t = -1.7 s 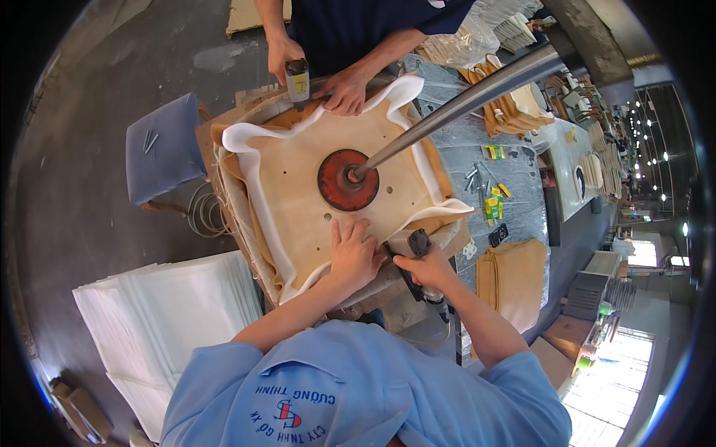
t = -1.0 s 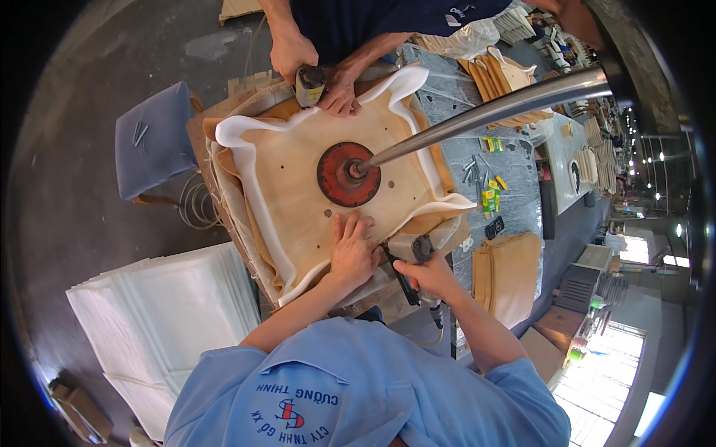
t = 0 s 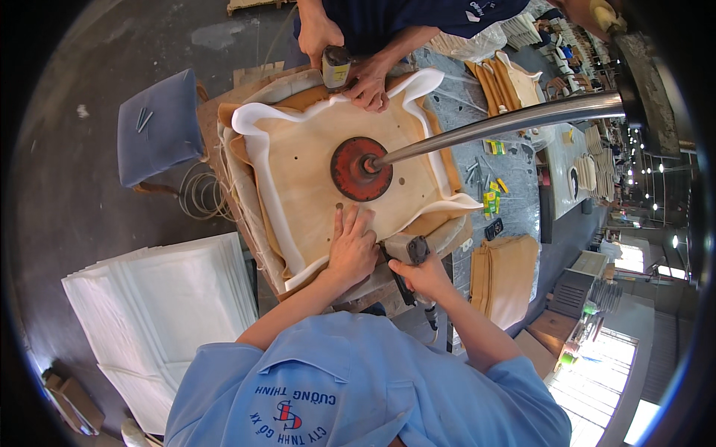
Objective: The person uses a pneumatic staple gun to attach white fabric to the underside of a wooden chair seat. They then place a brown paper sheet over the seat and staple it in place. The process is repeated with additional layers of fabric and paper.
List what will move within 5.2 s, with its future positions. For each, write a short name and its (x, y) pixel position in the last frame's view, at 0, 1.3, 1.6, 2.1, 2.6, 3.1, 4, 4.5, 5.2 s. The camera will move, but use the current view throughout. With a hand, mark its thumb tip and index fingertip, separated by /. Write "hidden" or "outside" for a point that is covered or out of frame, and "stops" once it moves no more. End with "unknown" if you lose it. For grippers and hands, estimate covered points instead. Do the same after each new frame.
grey pneumatic staple gun: (408, 259) (400, 263) (397, 264) (391, 267) (396, 288) (382, 281) (394, 277) (424, 308) (435, 281)
wooden chair seat with white padding and tan cover: (347, 182) (348, 182) (349, 183) (350, 178) (359, 192) (359, 192) (360, 199) (353, 206) (370, 193)
padded seat mold on wooden turntable: (338, 194) (338, 194) (338, 194) (338, 194) (343, 202) (339, 193) (343, 196) (340, 205) (354, 196)
left hand: (376, 248)/(371, 242) (364, 255)/(365, 227) (363, 253)/(364, 218) (313, 273)/(317, 250) (284, 268)/(280, 248) (279, 264)/(265, 238) (290, 278)/(274, 257) (343, 317)/(342, 304) (365, 276)/(369, 260)
right hand: (390, 264)/(396, 245) (381, 268)/(387, 252) (377, 268)/(383, 251) (370, 269)/(376, 268) (378, 289)/(391, 266) (363, 288)/(383, 258) (376, 286)/(391, 254) (405, 315)/(416, 282) (420, 280)/(423, 278)

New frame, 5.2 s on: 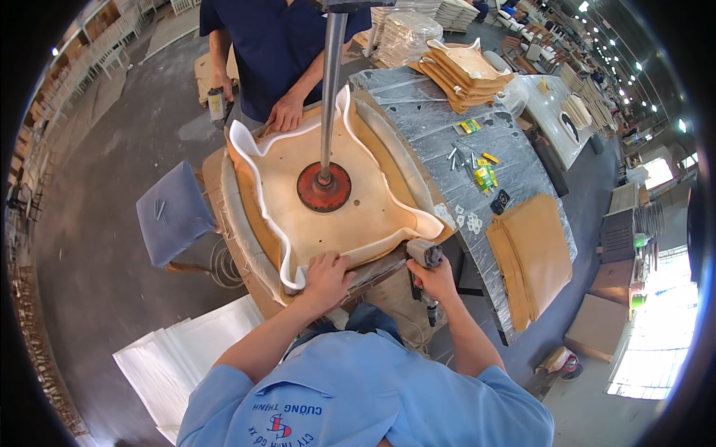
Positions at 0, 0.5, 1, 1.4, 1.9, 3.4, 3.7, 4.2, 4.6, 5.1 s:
grey pneumatic staple gun: (424, 259) (425, 252) (412, 234) (413, 231) (411, 228) (394, 269) (419, 252) (412, 233) (410, 227) (405, 226)
left hand: (352, 274)/(350, 259) (387, 245)/(381, 244) (386, 239)/(383, 238) (388, 240)/(384, 237) (350, 276)/(343, 273) (362, 256)/(354, 248) (386, 246)/(376, 240) (386, 237)/(384, 235) (383, 239)/(383, 234) (381, 239)/(377, 237)
right hand: (407, 262)/(413, 261) (409, 259)/(414, 255) (400, 243)/(404, 245) (395, 240)/(403, 245) (390, 235)/(400, 234) (374, 272)/(380, 271) (403, 255)/(407, 257) (395, 239)/(401, 238) (392, 234)/(400, 231) (387, 236)/(398, 234)

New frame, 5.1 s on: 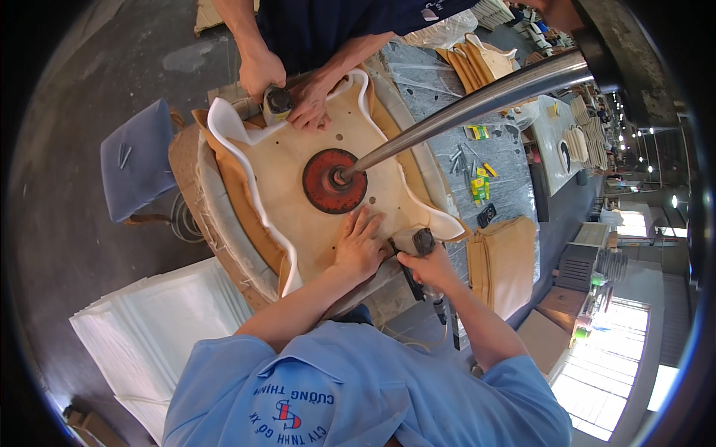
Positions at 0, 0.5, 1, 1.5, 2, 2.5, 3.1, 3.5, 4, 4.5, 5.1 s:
grey pneumatic staple gun: (416, 249) (413, 253) (407, 256) (398, 257) (394, 262) (390, 266) (406, 279) (435, 293) (442, 286) (428, 285) (434, 300)
left hand: (385, 252)/(381, 247) (376, 250)/(374, 244) (372, 247)/(369, 245) (367, 251)/(366, 249) (359, 251)/(361, 251) (352, 249)/(358, 247) (368, 306)/(375, 288) (352, 301)/(357, 267) (347, 296)/(354, 259) (346, 294)/(352, 259) (355, 292)/(358, 257)
right hand: (397, 256)/(406, 253) (393, 260)/(401, 257) (388, 262)/(396, 260) (382, 264)/(390, 262) (377, 268)/(389, 264) (373, 271)/(384, 273) (388, 277)/(392, 275) (417, 295)/(422, 278) (429, 284)/(433, 281) (414, 285)/(419, 280) (420, 297)/(426, 293)

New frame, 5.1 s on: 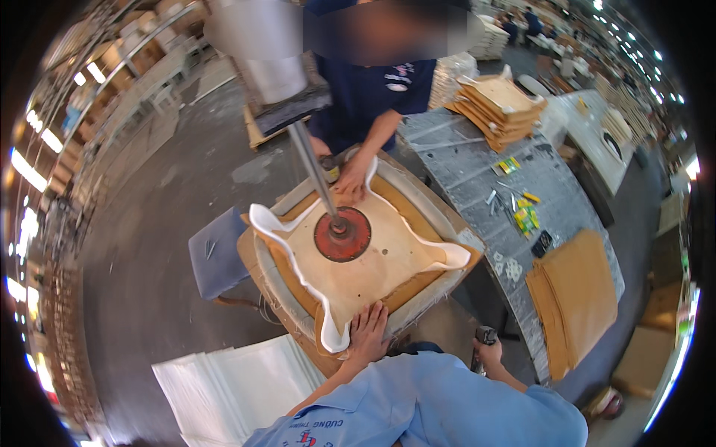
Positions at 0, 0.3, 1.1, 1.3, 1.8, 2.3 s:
grey pneumatic staple gun: (484, 340) (497, 354) (505, 256) stops
left hand: (390, 337)/(385, 305) (388, 336)/(382, 305) (420, 308)/(408, 283) (423, 303)/(414, 280) (436, 289)/(431, 262) (432, 294)/(428, 265)
right hand: (471, 339)/(479, 335) (488, 344)/(493, 344) (501, 251)/(502, 253) (502, 246)/(502, 251) (534, 269)/(535, 266) (549, 270)/(548, 268)

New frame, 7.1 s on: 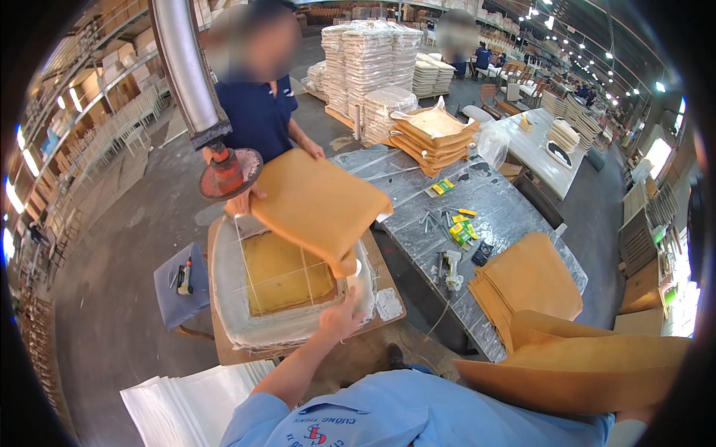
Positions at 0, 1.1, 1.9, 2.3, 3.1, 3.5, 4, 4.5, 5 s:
padded seat mold on wooden turntable: (294, 274) (280, 272) (246, 258) stops
tan brown cover sheet: hidden hidden (424, 201) (278, 213) (231, 169) (273, 247) (289, 273) (289, 275) (277, 283)
left hand: (366, 316)/(353, 289) (303, 359)/(296, 339) (273, 281)/(287, 267) (158, 200)/(164, 196) (134, 183)/(138, 184) (189, 307)/(199, 311) (236, 361)/(237, 359) (241, 359)/(239, 355) (247, 359)/(244, 354)

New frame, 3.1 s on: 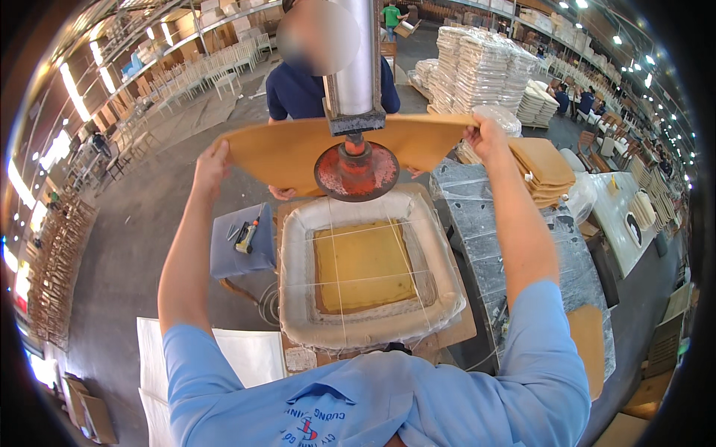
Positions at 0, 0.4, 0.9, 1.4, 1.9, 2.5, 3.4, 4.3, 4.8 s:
tan brown cover sheet: (341, 148) (365, 245) (370, 275) (369, 276) (356, 280) (352, 263) stops
left hand: (228, 135)/(232, 136) (255, 280)/(265, 285) (283, 342)/(285, 340) (288, 341)/(288, 336) (295, 342)/(294, 336) (247, 423)/(235, 431) (199, 443)/(194, 439) outside/(155, 443) outside
right hand: (475, 109)/(472, 113) (475, 241)/(472, 244) (468, 311)/(466, 315) (467, 309)/(465, 313) (369, 342)/(367, 333) (366, 338)/(370, 324) (374, 348)/(379, 326) (372, 343)/(383, 330) (240, 287)/(232, 288)

